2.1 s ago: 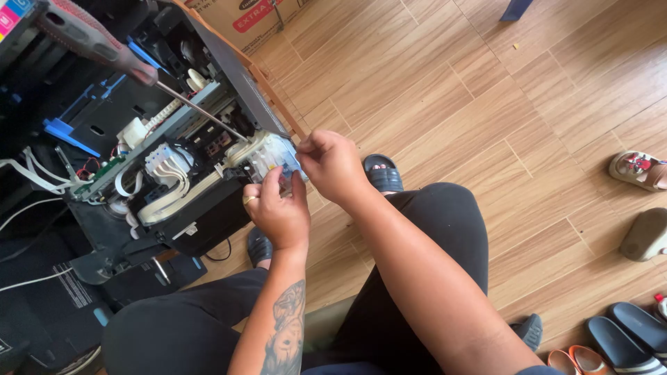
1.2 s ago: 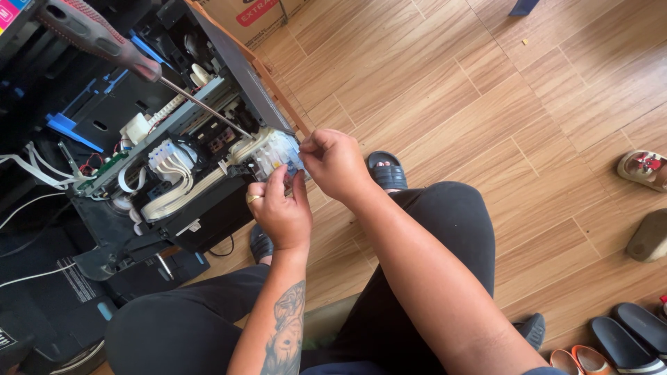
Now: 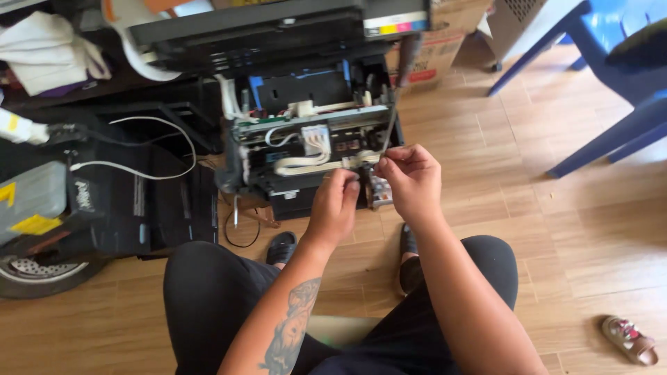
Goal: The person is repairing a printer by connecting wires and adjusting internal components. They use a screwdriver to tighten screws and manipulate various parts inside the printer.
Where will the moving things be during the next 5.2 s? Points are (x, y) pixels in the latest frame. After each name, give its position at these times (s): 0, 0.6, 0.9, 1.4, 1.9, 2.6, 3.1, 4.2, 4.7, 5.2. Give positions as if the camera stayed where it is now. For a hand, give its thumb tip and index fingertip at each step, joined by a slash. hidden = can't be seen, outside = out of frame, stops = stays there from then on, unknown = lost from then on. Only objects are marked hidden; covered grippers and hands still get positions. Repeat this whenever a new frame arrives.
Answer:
left hand: (356, 183)/(355, 177) (308, 192)/(307, 180) (266, 188)/(265, 179) (156, 228)/(154, 225) (25, 254)/(21, 250) (38, 234)/(45, 235) (11, 228)/(12, 230) (16, 237)/(10, 231) (99, 217)/(93, 210) (293, 196)/(288, 176)
right hand: (383, 158)/(389, 156) (330, 167)/(335, 162) (290, 172)/(295, 169) (187, 210)/(189, 205) (65, 230)/(70, 222) (48, 230)/(46, 221) (39, 234)/(28, 232) (107, 224)/(92, 220) (373, 213)/(375, 206) (398, 168)/(401, 161)

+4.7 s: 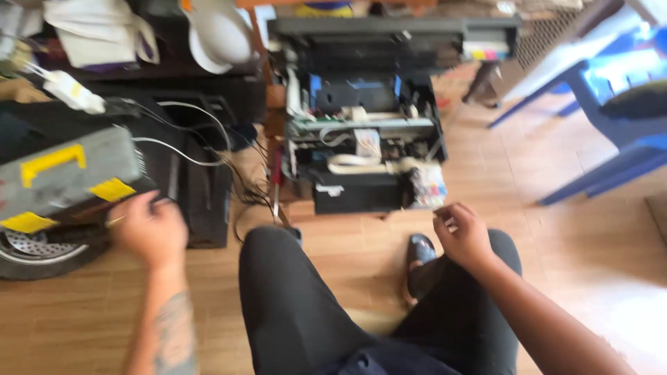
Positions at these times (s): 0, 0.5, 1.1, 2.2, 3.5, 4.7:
translucent ink tank block with colored caps: (426, 186) (426, 186) (429, 176) (426, 177) (416, 165) (416, 165)
left hand: (160, 201)/(156, 192) (358, 198)/(356, 179) (364, 200)/(362, 179) (335, 215)/(329, 214) (355, 210)/(352, 202) (377, 204)/(375, 197)
right hand: (436, 219)/(438, 213) (447, 182)/(448, 176) (421, 199)/(441, 180) (415, 196)/(444, 190) (377, 155)/(390, 165) (374, 137)/(383, 148)

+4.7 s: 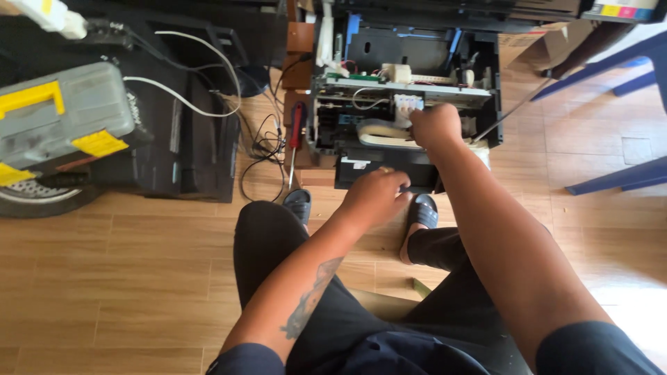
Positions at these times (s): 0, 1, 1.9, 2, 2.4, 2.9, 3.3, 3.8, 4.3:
white ink damper assembly with tubes: (407, 108) (407, 108) (406, 110) (406, 110) (406, 111) (405, 114) (409, 117) (420, 120) (416, 135)
translucent plastic strip: hidden (337, 143) (331, 144) (325, 141) (325, 156) (332, 154) (348, 154) hidden hidden
left hand: (406, 196)/(404, 187) (405, 144)/(404, 146) (406, 144)/(399, 145) (406, 142)/(400, 143) (408, 136)/(400, 141) (412, 134)/(405, 138) (421, 136)/(416, 142) (417, 153)/(397, 114) (421, 158)/(414, 118)
right hand: (413, 113)/(420, 128) (421, 139)/(410, 134) (410, 112)/(398, 99) (409, 113)/(402, 104) (415, 109)/(401, 97) (412, 110)/(408, 103) (400, 102)/(420, 99) (427, 116)/(422, 105) (434, 131)/(420, 117)

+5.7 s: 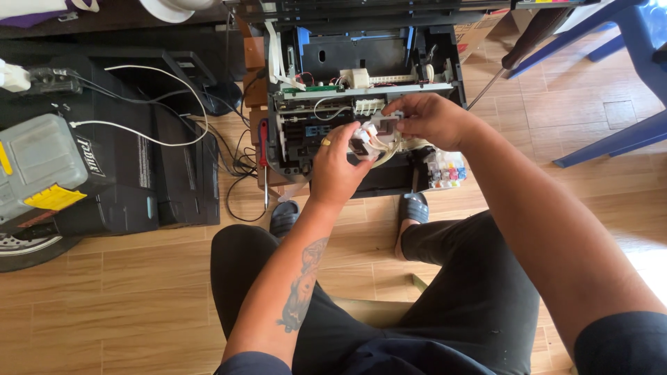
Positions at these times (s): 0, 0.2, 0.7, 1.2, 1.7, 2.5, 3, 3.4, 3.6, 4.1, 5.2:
white ink damper assembly with tubes: (375, 135) (375, 136) (370, 136) (380, 134) (376, 110) (371, 113) (365, 112) (364, 116) (369, 117) (370, 116) (367, 111)
left hand: (373, 155)/(356, 121) (376, 156)/(364, 119) (373, 149)/(357, 114) (387, 153)/(376, 103) (379, 135)/(379, 90) (360, 131)/(362, 101) (359, 122)/(359, 94) (355, 128)/(357, 92) (343, 122)/(358, 102) (345, 125)/(353, 108) (364, 136)/(357, 141)
right hand: (397, 128)/(385, 115) (396, 131)/(383, 117) (402, 128)/(388, 107) (392, 130)/(385, 111) (379, 112)/(380, 99) (377, 114)/(383, 99) (382, 118)/(369, 107) (381, 125)/(367, 110) (400, 119)/(391, 109) (402, 125)/(390, 101) (406, 150)/(382, 134)

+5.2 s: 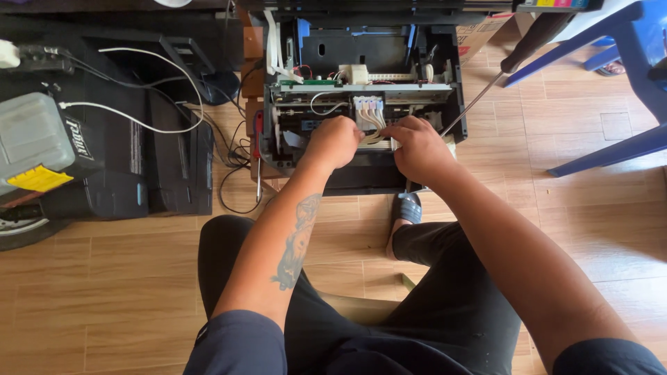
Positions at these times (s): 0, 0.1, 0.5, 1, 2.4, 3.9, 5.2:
translucent plastic strip: (294, 139) (278, 139) (272, 127) (269, 123) (274, 141) (283, 129) (293, 133)
left hand: (362, 134)/(356, 138) (362, 133)/(355, 138) (360, 132)/(347, 136) (364, 129)/(353, 135) (365, 131)/(349, 132) (367, 127)/(368, 144) (264, 130)/(227, 128)
right hand: (404, 149)/(381, 133) (403, 148)/(382, 132) (403, 145)/(379, 132) (393, 140)/(375, 128) (401, 147)/(374, 131) (384, 127)/(392, 130) (358, 146)/(359, 126)

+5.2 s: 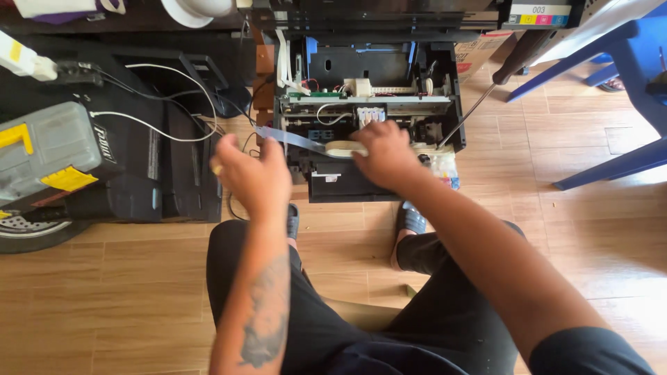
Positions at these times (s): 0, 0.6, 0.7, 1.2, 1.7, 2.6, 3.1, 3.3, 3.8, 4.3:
translucent plastic strip: (292, 139) (304, 149) (311, 146) (370, 137) (370, 147) (372, 147) (375, 147) (373, 146) stops
left hand: (268, 140)/(233, 138) (280, 127)/(273, 116) (299, 123)/(293, 112) (372, 142)/(372, 132) (361, 153)/(362, 147) (367, 156)/(368, 140) (368, 155)/(369, 145) (367, 154)/(369, 143) (360, 155)/(370, 155) (363, 155)/(367, 157)
right hand: (357, 155)/(358, 137) (354, 168)/(337, 148) (355, 169)/(339, 151) (378, 137)/(376, 138) (377, 143)/(381, 144) (380, 144)/(384, 142) (380, 143)/(386, 142) (381, 143)/(389, 140) (385, 144)/(389, 144) (381, 143)/(379, 148)

